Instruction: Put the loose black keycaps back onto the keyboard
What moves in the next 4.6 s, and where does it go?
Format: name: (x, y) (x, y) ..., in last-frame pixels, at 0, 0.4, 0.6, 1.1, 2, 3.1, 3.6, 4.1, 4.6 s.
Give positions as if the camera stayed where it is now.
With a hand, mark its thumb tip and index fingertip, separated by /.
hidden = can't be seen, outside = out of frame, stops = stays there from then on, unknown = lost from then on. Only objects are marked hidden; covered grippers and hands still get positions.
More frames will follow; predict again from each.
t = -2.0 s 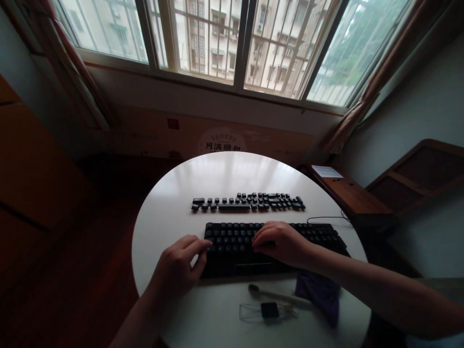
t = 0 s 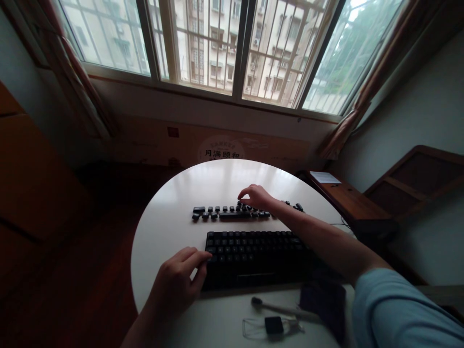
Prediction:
small black keycap: (239, 202) (244, 201) (261, 246) (260, 255) hidden hidden hidden hidden hidden
small black keycap: (245, 204) (245, 204) (245, 204) (245, 204) (245, 204) (258, 223) (266, 254) hidden hidden
right hand: (242, 201)/(239, 201) (246, 205)/(245, 201) (264, 250)/(260, 247) (263, 257)/(258, 261) (267, 249)/(257, 252) (259, 223)/(256, 222) (267, 258)/(264, 256) (265, 268)/(264, 264) (256, 196)/(251, 195)

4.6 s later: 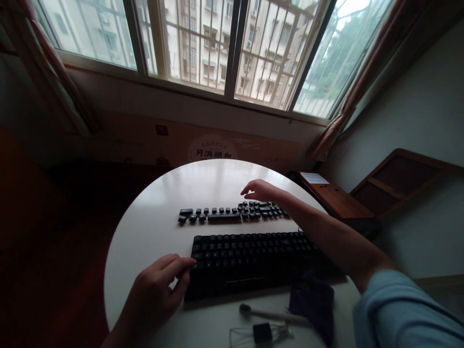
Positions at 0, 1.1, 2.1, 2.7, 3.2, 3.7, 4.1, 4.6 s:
small black keycap: (240, 205) (266, 227) (262, 258) hidden hidden hidden hidden hidden
small black keycap: hidden (248, 203) (248, 203) (248, 203) (245, 202) (268, 239) (269, 257) hidden
right hand: (247, 198)/(242, 197) (268, 231)/(261, 226) (262, 264)/(259, 260) (267, 227)/(259, 218) (246, 205)/(243, 199) (269, 239)/(264, 236) (272, 262)/(266, 258) (271, 276)/(262, 256)

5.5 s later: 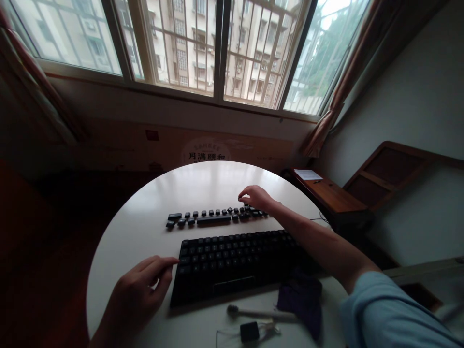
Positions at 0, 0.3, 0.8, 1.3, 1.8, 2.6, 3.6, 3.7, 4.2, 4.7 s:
small black keycap: (240, 201) (263, 240) (262, 257) hidden hidden hidden hidden hidden hidden hidden
small black keycap: (247, 204) (247, 204) (247, 204) (247, 204) (247, 204) (271, 234) hidden hidden hidden hidden
wide black Enter keycap: (254, 203) (254, 203) (254, 203) (254, 203) (254, 203) (254, 203) (254, 203) (254, 203) (251, 202) (286, 250)
right hand: (241, 201)/(240, 200) (263, 242)/(258, 240) (264, 261)/(261, 259) (262, 278)/(259, 261) (251, 199)/(247, 198) (270, 233)/(268, 233) (272, 233)/(264, 233) (265, 209)/(260, 208) (252, 202)/(250, 202) (286, 255)/(282, 253)

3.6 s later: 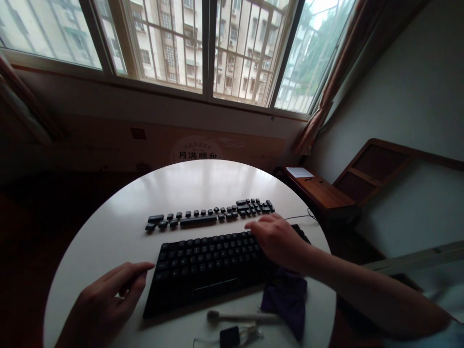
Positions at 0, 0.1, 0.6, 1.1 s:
wide black Enter keycap: (241, 203) (241, 203) (238, 201) (271, 250)
right hand: (257, 233)/(249, 234) (251, 208)/(246, 208) (240, 202)/(237, 202) (271, 255)/(267, 253)

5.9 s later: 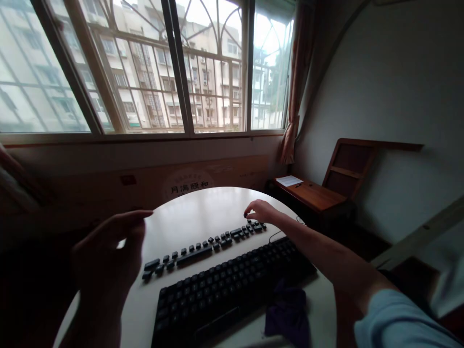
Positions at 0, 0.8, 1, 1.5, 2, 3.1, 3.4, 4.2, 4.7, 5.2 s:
small black keycap: (246, 216) (292, 250) (291, 252) hidden hidden hidden hidden hidden hidden hidden
small black keycap: hidden (251, 219) (251, 219) (251, 219) (249, 219) (309, 252) (299, 249) stops
left hand: (152, 222)/(156, 215) (189, 266)/(194, 261) (189, 266)/(193, 262) (190, 268)/(195, 266) (187, 270)/(193, 268) (183, 267)/(186, 261) (181, 267)/(185, 261) (184, 264)/(186, 262) stops
right hand: (249, 218)/(246, 216) (298, 256)/(292, 256) (296, 256)/(292, 257) (284, 236)/(274, 236) (251, 221)/(249, 217) (308, 253)/(305, 253) (303, 251)/(301, 252) (300, 251)/(297, 253) (302, 255)/(296, 252) (301, 255)/(297, 254)

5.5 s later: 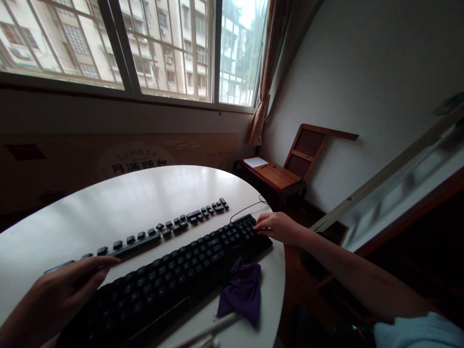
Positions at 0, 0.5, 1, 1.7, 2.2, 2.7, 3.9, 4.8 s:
wide black Shift keycap: (59, 268) (59, 268) (59, 268) (50, 288) (52, 278) (20, 322) outside hidden
small black keycap: hidden hidden hidden hidden hidden (74, 276) (74, 276) (50, 304)
left hand: (108, 269)/(114, 266) (103, 271)/(106, 265) outside/(4, 265) (54, 277)/(59, 270) (55, 274)/(55, 274) (13, 328)/(28, 317) outside outside
right hand: (259, 233)/(253, 232) (262, 246)/(253, 230) (267, 245)/(259, 234) (271, 249)/(265, 230) (271, 249)/(264, 234) (273, 248)/(267, 231) (160, 253)/(148, 258) (66, 304)/(60, 301)

